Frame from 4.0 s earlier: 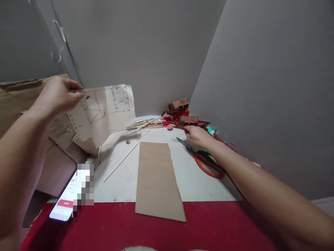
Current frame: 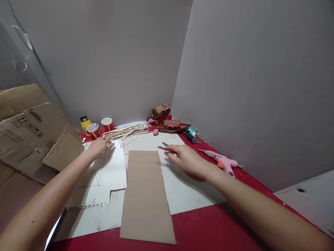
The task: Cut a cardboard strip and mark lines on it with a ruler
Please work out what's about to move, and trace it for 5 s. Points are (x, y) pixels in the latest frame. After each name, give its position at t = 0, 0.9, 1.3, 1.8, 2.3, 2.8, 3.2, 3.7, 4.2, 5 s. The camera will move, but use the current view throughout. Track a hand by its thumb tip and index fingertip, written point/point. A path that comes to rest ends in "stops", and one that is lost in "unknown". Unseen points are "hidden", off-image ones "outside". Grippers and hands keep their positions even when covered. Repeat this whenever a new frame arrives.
white paper with sketches: (99, 176) (99, 176) (99, 176) (99, 176) (99, 176) (99, 176) (99, 176) (95, 170) (100, 174) (96, 162)
red pencil: (168, 150) (153, 169) (163, 154) (190, 145) (172, 160) (160, 153) (162, 153) (162, 153) (162, 152) (162, 150)
clear plastic ruler: hidden hidden (127, 115) (165, 161) (178, 199) (159, 179) (158, 180) (158, 179) stops
left hand: (112, 147)/(110, 142) (123, 134)/(121, 131) (125, 127)/(124, 124) (156, 180)/(159, 162) (163, 218)/(152, 182) (142, 187)/(138, 168) (143, 190)/(137, 168) (128, 175)/(127, 162) (118, 154)/(115, 144) (128, 144)/(127, 136)
right hand: (167, 153)/(163, 153) (157, 169)/(150, 167) (159, 156)/(155, 158) (178, 148)/(176, 150) (165, 166)/(168, 169) (153, 161)/(154, 158) (154, 163)/(152, 150) (155, 163)/(153, 150) (156, 162)/(153, 150) (157, 161)/(152, 150)

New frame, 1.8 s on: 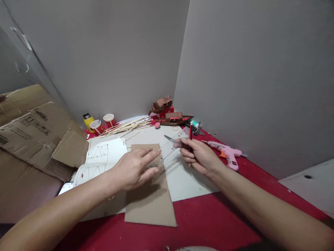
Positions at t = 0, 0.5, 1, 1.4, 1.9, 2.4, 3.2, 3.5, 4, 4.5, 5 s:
brown cardboard strip: (149, 187) (150, 178) (154, 179) (155, 181) (155, 181) (155, 181) (155, 181) (155, 181) (155, 190) (153, 199) (153, 195)
white paper with sketches: (100, 163) (100, 163) (100, 163) (100, 163) (100, 163) (106, 167) (103, 156) stops
red pencil: (190, 136) (173, 151) (162, 145) (164, 145) (164, 145) (164, 145) (163, 142) (168, 139) (170, 157) (172, 153) (174, 149)
clear plastic ruler: (166, 152) (179, 187) (161, 170) (161, 171) (160, 171) (160, 169) (159, 169) (155, 168) (155, 176) (155, 185) (166, 181)
left hand: (157, 170)/(160, 153) (165, 205)/(154, 173) (145, 178)/(141, 161) (145, 180)/(140, 161) (131, 167)/(130, 155) (121, 148)/(118, 139) (130, 138)/(129, 130) (153, 169)/(149, 153) (154, 180)/(152, 164) (165, 203)/(154, 171) (177, 200)/(164, 168)
right hand: (179, 139)/(177, 142) (166, 157)/(170, 160) (155, 153)/(156, 150) (156, 155)/(154, 143) (157, 155)/(155, 143) (158, 154)/(155, 143) (158, 153)/(154, 143) (162, 147)/(158, 143) (165, 164)/(159, 160) (165, 164)/(164, 159) (167, 157)/(165, 154)

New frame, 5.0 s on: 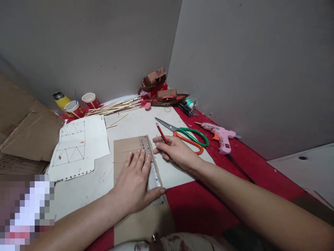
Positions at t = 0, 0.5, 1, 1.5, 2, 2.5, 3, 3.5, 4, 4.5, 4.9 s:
brown cardboard strip: (138, 185) (138, 185) (138, 187) (133, 191) (140, 190) (149, 84) (101, 139) (111, 141) (60, 208) (86, 168) (145, 133)
red pencil: (162, 135) (166, 132) (163, 139) (139, 139) (172, 119) (235, 101) (211, 158) (192, 146) outside (201, 210) (204, 104)
clear plastic ruler: (152, 169) (152, 169) (155, 171) (146, 185) (154, 177) (3, 123) (81, 117) (96, 120) (110, 162) (119, 190) (128, 186)
left hand: (163, 189)/(151, 155) (155, 185)/(150, 156) (178, 227)/(166, 178) (149, 243)/(154, 201) (138, 220)/(151, 194) (21, 163)/(26, 161) (74, 145)/(75, 148) (86, 148)/(88, 150) unknown
right hand: (155, 144)/(153, 140) (159, 141)/(156, 137) (154, 148)/(152, 144) (140, 152)/(143, 147) (161, 135)/(168, 131) (207, 98)/(208, 103) (161, 159)/(154, 152) (156, 154)/(152, 159) (161, 201)/(145, 201) (175, 169)/(159, 167) (179, 118)/(179, 119)

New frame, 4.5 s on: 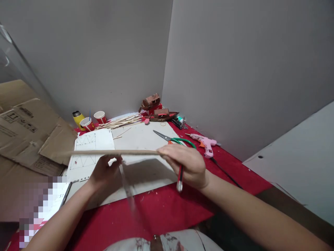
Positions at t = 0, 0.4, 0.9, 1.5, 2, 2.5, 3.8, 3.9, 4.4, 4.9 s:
brown cardboard strip: (115, 153) (147, 137) (136, 177) (140, 177) (138, 181) (150, 182) (151, 186) stops
red pencil: (181, 176) (185, 119) (135, 126) (168, 158) (158, 171) (151, 158) (154, 159) (155, 159) (156, 157) (158, 150)
clear plastic ruler: (127, 187) (136, 177) (120, 148) (133, 159) (130, 161) (133, 169) (135, 157) (134, 158) (130, 158) (122, 153)
left hand: (117, 155)/(117, 154) (121, 171)/(113, 179) (113, 153)/(111, 153) (130, 161)/(127, 158) (125, 172)/(125, 167) (133, 175)/(130, 160) (131, 169)/(141, 160) (129, 167)/(136, 159) (124, 165)/(127, 157) (127, 150)/(124, 154)
right hand: (166, 156)/(156, 155) (170, 128)/(171, 130) (137, 131)/(135, 132) (168, 162)/(165, 165) (163, 171)/(157, 160) (155, 158)/(151, 151) (157, 160)/(152, 152) (157, 160)/(153, 152) (156, 159)/(152, 152) (156, 154)/(151, 150)

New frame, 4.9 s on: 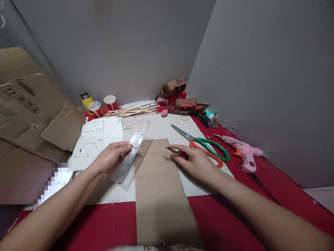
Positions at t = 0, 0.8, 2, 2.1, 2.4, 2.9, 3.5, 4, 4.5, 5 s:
brown cardboard strip: (160, 190) (160, 186) (153, 189) stops
red pencil: (175, 151) (190, 143) (171, 152) (170, 153) (172, 157) (168, 155) (169, 156) stops
clear plastic ruler: (130, 151) (159, 149) (152, 156) stops
left hand: (137, 147)/(132, 151) (159, 207)/(161, 179) (152, 198)/(150, 168) (153, 199)/(150, 167) (153, 203)/(151, 165) (154, 203)/(150, 165) (154, 203)/(147, 164) (154, 202)/(148, 164) (158, 198)/(151, 162) (168, 193)/(156, 158)
right hand: (173, 155)/(166, 148) (179, 154)/(174, 151) (175, 158)/(164, 149) (174, 157)/(163, 150) (176, 157)/(166, 152) (173, 154)/(164, 150) (173, 153)/(167, 150) stops

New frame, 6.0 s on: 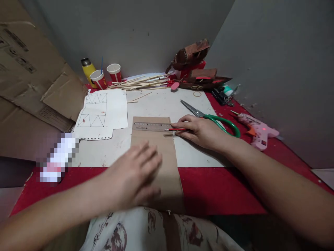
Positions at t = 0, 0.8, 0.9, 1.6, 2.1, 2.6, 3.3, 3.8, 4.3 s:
brown cardboard strip: (155, 162) (152, 147) (151, 147) (151, 152) stops
red pencil: (176, 132) (187, 122) (184, 125) (174, 130) (171, 132) (172, 132) (207, 99) (182, 99) (183, 102)
clear plastic ruler: (155, 127) (161, 112) (160, 116) (155, 123) stops
left hand: (157, 186)/(162, 155) (146, 186)/(158, 174) (147, 189)/(157, 176) (157, 158)/(155, 140) (155, 151)/(150, 131) (156, 150)/(150, 130) (168, 151)/(158, 131) (168, 149)/(162, 128) (168, 151)/(161, 128)
right hand: (178, 131)/(169, 126) (187, 124)/(178, 116) (185, 126)/(176, 118) (178, 128)/(169, 123) (175, 127)/(165, 124) (176, 128)/(165, 125) (197, 105)/(184, 104) (164, 100)/(167, 108) (164, 106)/(165, 114)

